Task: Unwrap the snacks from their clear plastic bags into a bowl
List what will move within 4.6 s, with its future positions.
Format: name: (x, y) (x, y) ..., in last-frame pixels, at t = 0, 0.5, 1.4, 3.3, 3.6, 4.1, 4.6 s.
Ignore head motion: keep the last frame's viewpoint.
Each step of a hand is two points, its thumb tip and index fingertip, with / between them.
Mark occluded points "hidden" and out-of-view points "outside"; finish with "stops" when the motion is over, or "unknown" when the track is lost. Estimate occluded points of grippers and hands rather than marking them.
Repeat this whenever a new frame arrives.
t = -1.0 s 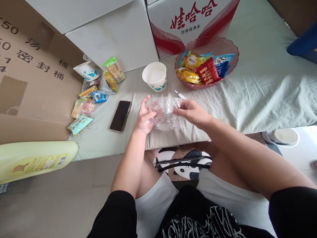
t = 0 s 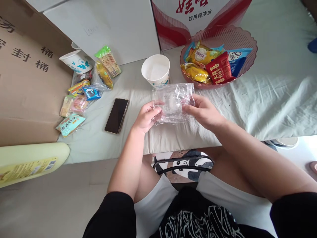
clear plastic bag: (173, 104) (173, 108) (171, 111) hidden (153, 68) stops
green-edged cracker packet: (108, 61) (108, 61) (108, 61) (108, 61) (112, 66) (112, 63) (102, 76)
clear plastic bag: (108, 63) (108, 63) (108, 63) (108, 63) (112, 67) (112, 65) (109, 72)
left hand: (164, 109)/(162, 104) (158, 105)/(156, 107) (177, 109)/(174, 104) (164, 67)/(160, 63) (114, 66)/(115, 59) (117, 71)/(116, 64) (97, 84)/(93, 72)
right hand: (179, 107)/(182, 105) (187, 98)/(185, 103) (171, 114)/(171, 111) (172, 115)/(169, 117) (171, 120)/(169, 122) (170, 119)/(169, 122) (171, 121)/(166, 120)

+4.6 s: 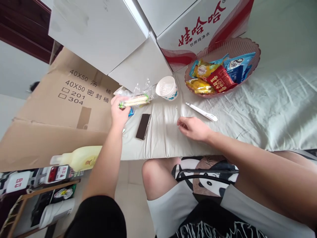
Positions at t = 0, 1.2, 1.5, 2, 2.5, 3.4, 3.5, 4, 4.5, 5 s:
green-edged cracker packet: (134, 101) (174, 114) (174, 118) (176, 118) (175, 117) (177, 118) (177, 117) (165, 111) (169, 112) (149, 112)
clear plastic bag: (137, 97) (175, 114) (176, 119) (179, 121) (178, 119) (178, 117) (178, 117) (166, 111) (170, 111) (149, 111)
white utility knife: (202, 112) (202, 112) (202, 112) (202, 112) (202, 112) (202, 112) (202, 112) (197, 110) (174, 115) (179, 122)
left hand: (131, 107)/(129, 101) (174, 116)/(172, 108) (168, 113)/(165, 109) (171, 114)/(171, 114) unknown
right hand: (181, 128)/(178, 127) (173, 129)/(176, 124) (177, 135)/(175, 115) (178, 127)/(179, 126) (182, 126)/(185, 125) (180, 122)/(178, 116) (179, 124)/(177, 115) (198, 114)/(196, 108) (176, 125)/(178, 123) (185, 126)/(185, 128)

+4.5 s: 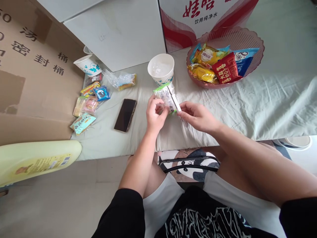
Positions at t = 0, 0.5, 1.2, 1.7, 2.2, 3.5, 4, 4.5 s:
green-edged cracker packet: (166, 99) (139, 96) (176, 114) (179, 111) (178, 111) (175, 109) (191, 92) (240, 30)
clear plastic bag: (166, 99) (138, 96) (169, 111) (171, 101) (168, 98) (167, 125) hidden hidden
white utility knife: (175, 102) (178, 111) (201, 101) stops
left hand: (170, 106)/(163, 105) (139, 97)/(128, 95) (155, 100)/(152, 103) (150, 104)/(148, 98) (160, 113)/(157, 104) (157, 104)/(152, 110) unknown
right hand: (177, 114)/(175, 113) (183, 117)/(182, 119) (188, 113)/(181, 97) (211, 96)/(203, 95) (193, 110)/(189, 111) (181, 118)/(175, 103) (193, 105)/(194, 86) (237, 52)/(245, 26)

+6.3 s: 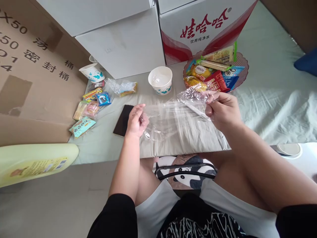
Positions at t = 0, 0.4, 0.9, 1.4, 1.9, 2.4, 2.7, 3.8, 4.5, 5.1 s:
clear plastic bag: (172, 116) (175, 113) (179, 120) (177, 119) (172, 117) (183, 117) (182, 114) (171, 116) (171, 118) (170, 128)
left hand: (144, 106)/(143, 107) (142, 110)/(137, 114) (150, 111)/(146, 109) (142, 108)/(144, 109) (130, 103)/(141, 114) (154, 120)/(153, 112) (151, 114)/(145, 113) (171, 122)/(169, 114) (161, 118)/(163, 115) (162, 117)/(161, 115)
right hand: (204, 102)/(209, 103) (207, 101)/(216, 103) (199, 103)/(202, 101) (200, 104)/(202, 102) (201, 105)/(202, 101) (204, 102)/(211, 102) (210, 106)/(216, 97) (170, 120)/(176, 118) (179, 117)/(179, 115) (180, 121)/(179, 118)

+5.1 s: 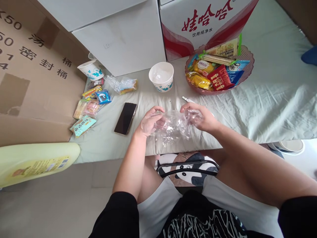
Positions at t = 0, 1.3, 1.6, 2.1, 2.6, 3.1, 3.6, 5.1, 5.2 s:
clear plastic bag: (172, 126) (177, 116) (176, 116) (175, 114) (175, 113) (174, 100) (173, 122) (160, 80) hidden
left hand: (164, 115)/(163, 113) (163, 113)/(154, 100) (163, 112)/(159, 105) (161, 112)/(160, 110) (153, 107)/(153, 112) (164, 112)/(158, 106) (170, 116)/(167, 124) (149, 104)/(148, 110) (148, 105)/(148, 110)
right hand: (182, 118)/(182, 115) (184, 105)/(189, 108) (181, 113)/(186, 110) (181, 116)/(187, 115) (198, 97)/(194, 106) (189, 111)/(190, 109) (177, 118)/(184, 102) (158, 85)/(156, 86) (154, 77)/(153, 79)

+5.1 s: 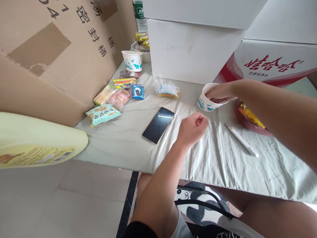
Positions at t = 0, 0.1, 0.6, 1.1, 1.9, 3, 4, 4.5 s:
white utility knife: (242, 140) (242, 140) (242, 140) (242, 140) (242, 140) (231, 135) (224, 137) (225, 136)
blue and yellow snack in clear bag: (167, 89) (167, 89) (164, 89) (197, 103) (231, 144) (216, 122) (222, 120) (190, 113)
left hand: (208, 120)/(206, 125) (207, 120)/(205, 125) (191, 112)/(191, 118) (205, 115)/(193, 110) (235, 157)/(225, 130) (227, 122)/(202, 123) (235, 127)/(215, 115) (191, 108)/(187, 108)
right hand: (206, 101)/(204, 102) (208, 93)/(206, 95) (168, 99)/(166, 83) (190, 115)/(198, 100) (234, 146)/(225, 130) (235, 143)/(230, 134) (227, 148)/(217, 139) (232, 147)/(224, 139)

